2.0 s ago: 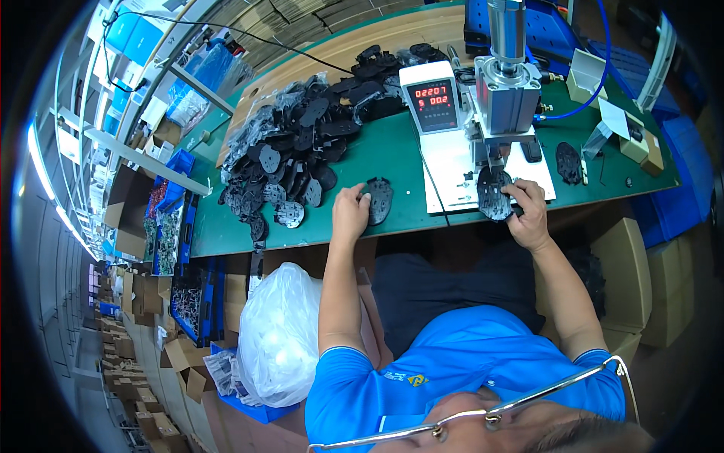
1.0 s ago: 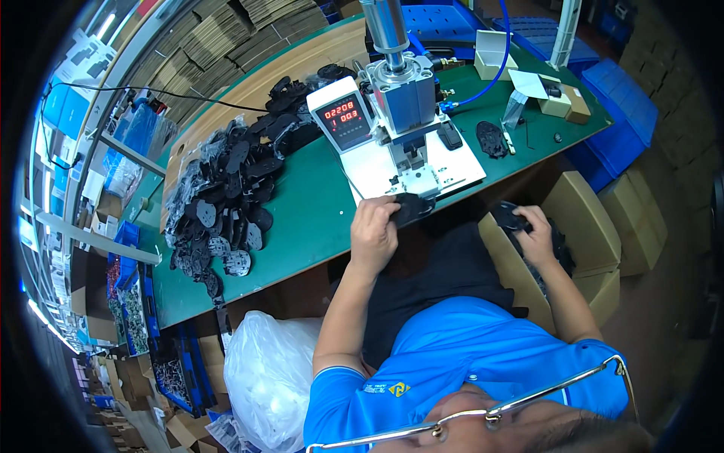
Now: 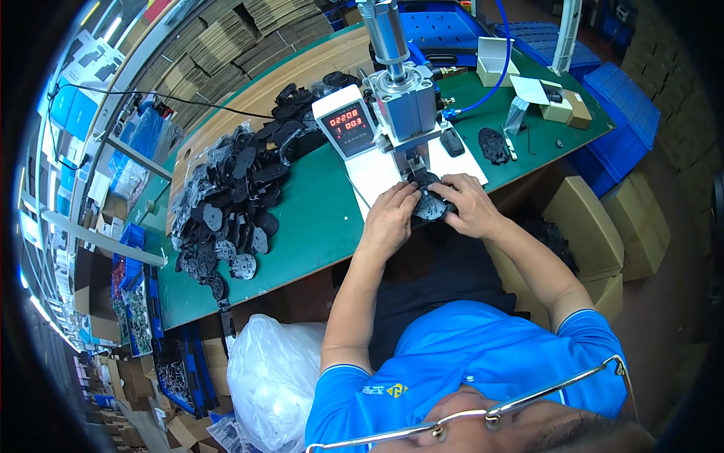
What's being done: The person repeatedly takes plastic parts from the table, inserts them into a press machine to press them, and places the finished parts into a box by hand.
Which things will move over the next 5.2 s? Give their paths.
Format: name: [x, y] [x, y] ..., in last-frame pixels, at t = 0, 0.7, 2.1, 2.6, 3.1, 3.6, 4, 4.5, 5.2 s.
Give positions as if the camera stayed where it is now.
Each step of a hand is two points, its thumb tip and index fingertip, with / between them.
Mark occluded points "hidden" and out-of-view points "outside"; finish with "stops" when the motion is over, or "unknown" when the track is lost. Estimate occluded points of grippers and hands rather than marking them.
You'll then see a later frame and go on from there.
black oval plastic plate: [428, 196] [430, 197] [426, 196] [433, 186] [532, 247] hidden hidden hidden hidden
black oval plastic plate: [259, 240] hidden [346, 249] [379, 219] [426, 193] stops
black oval plastic plate: [267, 223] [267, 223] [267, 223] [267, 223] [267, 223] [267, 223] [267, 223] [299, 216] [304, 229]
left hand: [409, 207]/[417, 191] [282, 235]/[256, 224] [339, 264]/[340, 252] [369, 233]/[370, 220] [416, 212]/[424, 193] [414, 213]/[423, 194] [418, 214]/[426, 193] [315, 211]/[287, 204] [295, 240]/[297, 227]
right hand: [449, 210]/[434, 187] [448, 206]/[436, 186] [441, 207]/[431, 188] [443, 201]/[437, 181] [535, 250]/[539, 237] [502, 227]/[502, 200] [452, 208]/[439, 190] [448, 208]/[438, 191] [446, 208]/[437, 192]

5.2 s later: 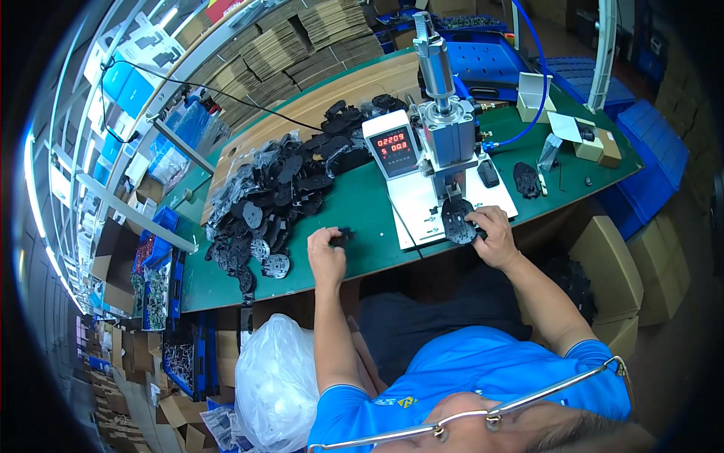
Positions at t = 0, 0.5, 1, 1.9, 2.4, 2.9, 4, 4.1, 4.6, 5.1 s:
black oval plastic plate: [458, 220] [457, 218] [525, 237] hidden hidden hidden hidden hidden hidden hidden
black oval plastic plate: [340, 237] [387, 241] [457, 218] [454, 219] [461, 221] [458, 220] [481, 207] [500, 214] [554, 283] hidden
black oval plastic plate: [275, 266] [275, 266] [275, 266] [275, 266] [275, 266] [275, 266] [376, 251] [409, 239] [460, 218] [458, 220]
left hand: [330, 247]/[334, 235] [387, 247]/[384, 241] [441, 238]/[459, 218] [445, 239]/[457, 221] [451, 240]/[460, 221] [310, 244]/[273, 236] [387, 256]/[379, 248] [413, 246]/[405, 236] [443, 232]/[453, 212] [440, 233]/[450, 214]
right hand: [477, 234]/[470, 218] [476, 230]/[467, 216] [529, 246]/[533, 234] [502, 237]/[499, 213] [483, 234]/[473, 214] [478, 233]/[472, 214] [488, 214]/[491, 206] [507, 221]/[508, 214] [564, 292]/[569, 276] [487, 238]/[480, 217]

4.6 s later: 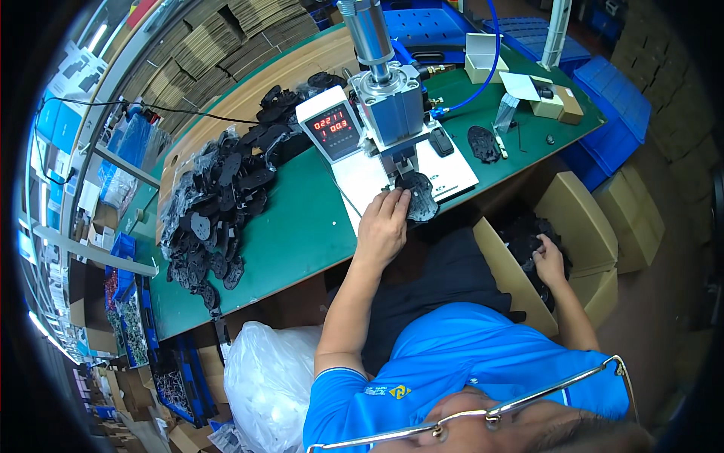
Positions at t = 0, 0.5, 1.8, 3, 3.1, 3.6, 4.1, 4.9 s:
black oval plastic plate: [416, 196] [415, 198] [421, 198] [461, 201] [488, 210] [530, 255] hidden hidden
black oval plastic plate: [233, 272] [233, 272] [284, 252] [406, 205] stops
left hand: [400, 212]/[407, 190] [396, 214]/[405, 193] [317, 263]/[292, 249] [394, 219]/[408, 198] [402, 213]/[415, 195] [405, 213]/[414, 197] [402, 216]/[411, 196] [244, 233]/[220, 241]
right hand: [536, 253]/[539, 236] [448, 212]/[438, 192] [440, 206]/[429, 189] [473, 208]/[468, 191] [498, 218]/[496, 203] [537, 270]/[531, 249] [440, 207]/[424, 187] [433, 209]/[426, 189]

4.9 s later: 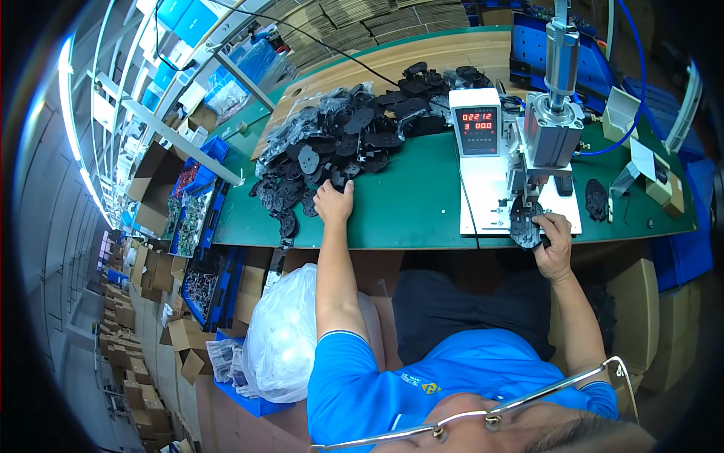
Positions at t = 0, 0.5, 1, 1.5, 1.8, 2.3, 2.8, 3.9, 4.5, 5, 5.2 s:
black oval plastic plate: [526, 222] [527, 221] [522, 219] [571, 253] [591, 311] hidden hidden hidden hidden hidden hidden
black oval plastic plate: [338, 179] [351, 178] [353, 195] [511, 225] [525, 220] [523, 220] [530, 222] [520, 222] [499, 219] [509, 225] [512, 223]
black oval plastic plate: hidden hidden hidden [360, 199] [360, 199] [360, 199] [360, 199] [411, 248] [384, 206] [397, 206] [410, 206]
left hand: [350, 182]/[324, 179] [363, 184]/[337, 173] [357, 193]/[350, 196] [492, 234]/[513, 221] [510, 229]/[524, 215] [506, 231]/[523, 216] [510, 233]/[524, 216] [406, 254]/[409, 241] [367, 201]/[381, 191] [382, 204]/[387, 195] [398, 207]/[402, 205]
right hand: [534, 239]/[537, 218] [539, 241]/[537, 219] [534, 237]/[533, 218] [573, 266]/[578, 248] [595, 316]/[602, 305] [584, 289]/[592, 268] [542, 242]/[538, 221] [527, 238]/[530, 219] [512, 239]/[521, 220] [529, 237]/[526, 223] [533, 233]/[529, 223]

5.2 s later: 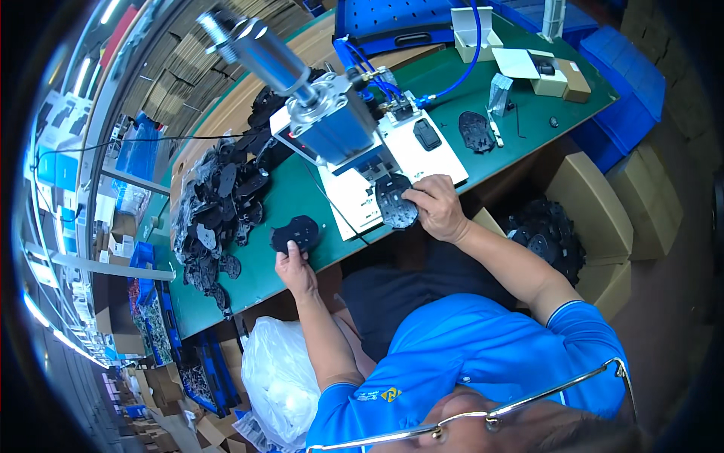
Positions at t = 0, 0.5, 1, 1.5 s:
black oval plastic plate: [396, 200] [501, 200] [543, 236] hidden
black oval plastic plate: [295, 236] [391, 211] [399, 196] [395, 199]
left hand: [288, 241]/[291, 237] [379, 231]/[391, 204] [391, 215]/[399, 190] [397, 217]/[398, 193]
right hand: [418, 201]/[406, 196] [514, 211]/[507, 195] [558, 238]/[563, 225] [444, 206]/[429, 186]

